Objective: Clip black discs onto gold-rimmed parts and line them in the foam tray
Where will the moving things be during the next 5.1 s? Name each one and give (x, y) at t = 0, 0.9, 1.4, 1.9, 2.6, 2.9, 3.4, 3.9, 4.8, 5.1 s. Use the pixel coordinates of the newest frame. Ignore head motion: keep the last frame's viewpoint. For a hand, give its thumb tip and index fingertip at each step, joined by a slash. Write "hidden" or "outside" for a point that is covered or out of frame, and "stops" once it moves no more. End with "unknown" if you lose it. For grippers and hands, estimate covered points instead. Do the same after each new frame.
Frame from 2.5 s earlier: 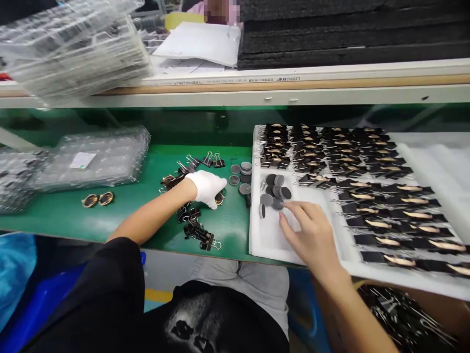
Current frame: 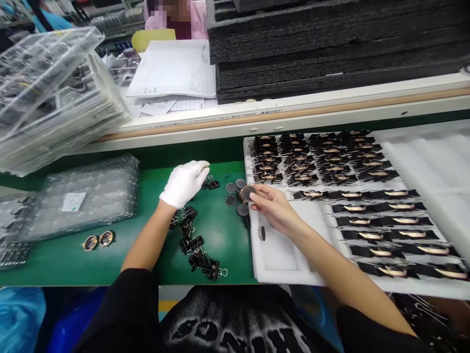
gold-rimmed watch case: (247, 194) (252, 199) (252, 193) (254, 191) (245, 207) (248, 208) (253, 204) (257, 209) (263, 206) (266, 215)
black disc: (248, 193) (254, 199) (253, 193) (255, 190) (247, 207) (249, 208) (253, 204) (258, 210) (262, 208) (268, 219)
black binder clip: hidden (244, 190) (236, 190) (245, 193) (250, 218) (248, 217) (264, 208) (267, 211) (272, 205) (278, 217)
black binder clip: hidden hidden hidden hidden (229, 187) (233, 197) (242, 207) (245, 209) (251, 210) (255, 217)
left hand: (210, 172)/(211, 168) (246, 194)/(237, 195) (230, 192)/(218, 204) (236, 198)/(228, 208) (222, 180)/(217, 186) (240, 200)/(227, 203) (231, 198)/(210, 206) (237, 207)/(220, 215) (250, 206)/(240, 224) (256, 220)/(249, 229)
right hand: (248, 195)/(248, 192) (255, 201)/(249, 196) (253, 196)/(251, 190) (254, 191)/(253, 187) (245, 204)/(239, 202) (244, 208)/(240, 206) (246, 206)/(245, 205) (247, 217)/(241, 207) (271, 201)/(260, 186) (274, 228)/(277, 190)

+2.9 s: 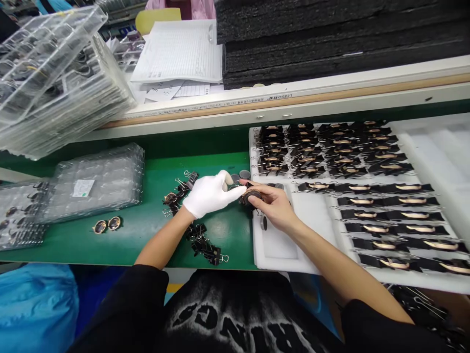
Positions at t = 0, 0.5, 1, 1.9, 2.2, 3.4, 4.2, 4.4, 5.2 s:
gold-rimmed watch case: (251, 197) (256, 193) (260, 198) (266, 195) (269, 204) (278, 204) (274, 202) (274, 201) (318, 230)
black disc: (253, 197) (257, 193) (261, 199) (265, 197) (268, 207) (277, 207) (272, 205) (272, 204) (315, 231)
black binder clip: (250, 206) (267, 197) (270, 200) (274, 194) (279, 205) (290, 205) (284, 204) (285, 204) (330, 236)
black binder clip: (236, 186) (246, 196) (248, 198) (254, 199) (257, 205) (261, 208) (261, 204) (261, 203) (305, 226)
left hand: (243, 189)/(230, 192) (234, 187)/(214, 195) (241, 196)/(223, 204) (253, 195)/(242, 212) (259, 208)/(251, 217) (261, 216)/(260, 212) (263, 211)/(260, 208) (264, 212)/(260, 210) (312, 232)/(291, 236)
right hand: (248, 197)/(244, 195) (249, 195)/(249, 194) (250, 206)/(244, 197) (275, 191)/(264, 174) (277, 217)/(282, 180) (274, 212)/(288, 200) (270, 206)/(280, 199) (268, 206)/(279, 198) (351, 229)/(325, 228)

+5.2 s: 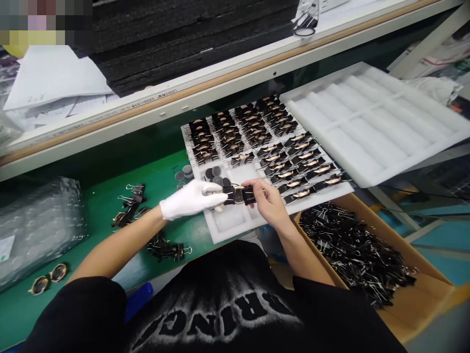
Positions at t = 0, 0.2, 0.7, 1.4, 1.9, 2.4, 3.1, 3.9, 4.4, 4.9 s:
gold-rimmed watch case: (239, 194) (250, 192) (243, 165) stops
gold-rimmed watch case: (59, 272) (59, 272) (59, 272) (59, 272) (59, 272) (59, 272) (57, 278) (132, 205) (135, 203) (135, 198)
gold-rimmed watch case: (40, 284) (40, 284) (40, 284) (40, 284) (40, 284) (40, 284) (40, 290) (138, 213) stops
black disc: (239, 196) (250, 194) (244, 167) (245, 171) stops
black disc: hidden hidden hidden hidden hidden hidden hidden hidden (185, 196) (175, 196)
black binder clip: (249, 195) (261, 193) (251, 163) (252, 167) stops
black binder clip: (229, 195) (240, 195) (236, 169) (237, 172) stops
pile of black binder clips: (148, 226) (148, 226) (148, 226) (148, 226) (145, 236) (153, 218) (153, 226) (146, 225) stops
left hand: (229, 197)/(221, 207) (242, 198)/(232, 210) (239, 172)/(231, 170) (213, 188)/(211, 180) (119, 242)/(111, 223) (125, 193)/(137, 183) (53, 275)/(41, 279) (127, 203)/(132, 193) (129, 206)/(124, 205) (128, 195)/(129, 197)
right hand: (251, 183)/(245, 191) (274, 178)/(261, 193) (260, 193)/(260, 181) (248, 200)/(244, 195) (179, 284)/(160, 270) (172, 247)/(162, 229) (180, 250)/(168, 235) (197, 199)/(194, 196) (190, 197)/(189, 193) (174, 204)/(173, 192)

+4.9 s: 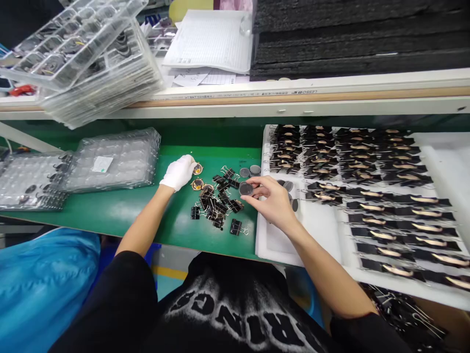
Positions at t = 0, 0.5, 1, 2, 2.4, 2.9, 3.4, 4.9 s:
gold-rimmed watch case: (198, 169) (238, 169) (253, 173) (257, 183) (260, 180) (271, 174) (273, 172) (264, 181)
black disc: (246, 188) (254, 180) (257, 171) (259, 182) (262, 179) (273, 173) (276, 170) (268, 181)
black binder clip: hidden hidden hidden (255, 168) (255, 167) (264, 172) (266, 171) (281, 184)
left hand: (195, 164)/(193, 165) (236, 165)/(238, 154) (257, 178)/(250, 178) (250, 169)/(232, 183) (248, 170)/(227, 176) (252, 174)/(231, 182) (253, 173)/(234, 184) (246, 169)/(229, 177)
right hand: (243, 195)/(245, 184) (254, 181)/(254, 175) (255, 177)/(257, 172) (259, 183)/(254, 179) (265, 179)/(263, 175) (272, 172)/(270, 171) (273, 171)/(271, 169) (261, 182)/(258, 183)

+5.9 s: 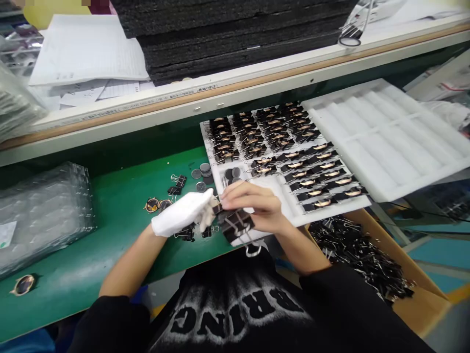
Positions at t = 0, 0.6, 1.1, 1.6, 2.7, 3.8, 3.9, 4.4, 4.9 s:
gold-rimmed watch case: (229, 206) (267, 179) stops
gold-rimmed watch case: (152, 205) (152, 205) (152, 205) (151, 209) (194, 181) (202, 187) (201, 184) (204, 186) (211, 171)
black disc: (230, 208) (267, 182) hidden hidden (269, 183) stops
black disc: hidden hidden hidden (215, 207) (199, 181) (206, 188) (205, 186) (206, 189) (213, 172)
black binder clip: (237, 225) (276, 177) hidden hidden (278, 180) stops
black binder clip: (217, 206) (254, 183) hidden hidden (260, 184) stops
black binder clip: hidden hidden hidden hidden hidden (188, 185) (196, 183) (203, 190) (203, 177)
right hand: (233, 212)/(223, 205) (272, 179)/(268, 178) (246, 189)/(245, 183) (214, 210)/(212, 206) (209, 191)/(192, 181) (205, 186)/(201, 185) (206, 185)/(202, 183) (206, 188)/(204, 185) (212, 172)/(212, 171)

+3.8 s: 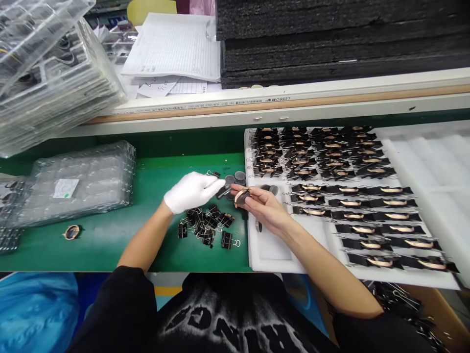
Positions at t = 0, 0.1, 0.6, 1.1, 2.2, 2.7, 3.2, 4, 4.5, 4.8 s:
gold-rimmed watch case: (242, 198) (241, 195) (243, 198) (254, 184) (243, 197) (249, 196) (256, 204) (253, 210) (292, 234) (316, 222)
black disc: (243, 199) (243, 197) (243, 200) (254, 184) (244, 197) (249, 196) (256, 204) (253, 211) (293, 237) (316, 224)
black binder clip: (224, 189) (233, 191) (238, 200) (241, 186) (245, 211) (251, 207) (266, 206) (265, 211) (308, 237) (329, 224)
black binder clip: hidden hidden hidden hidden hidden (234, 194) (244, 205) (242, 207) (281, 233) (305, 221)
left hand: (223, 183)/(206, 195) (229, 182)/(215, 197) (235, 194)/(212, 200) (233, 189)/(218, 199) (234, 188)/(218, 200) (230, 189)/(210, 196) (237, 203)/(218, 210) (244, 203)/(247, 189) (279, 235)/(268, 227) (296, 221)/(288, 218)
right hand: (244, 198)/(238, 194) (246, 197)/(240, 192) (245, 200)/(240, 195) (254, 185)/(252, 182) (245, 197)/(239, 192) (247, 197)/(243, 194) (248, 212)/(245, 208) (250, 230)/(257, 183) (304, 240)/(306, 225) (340, 238)/(358, 227)

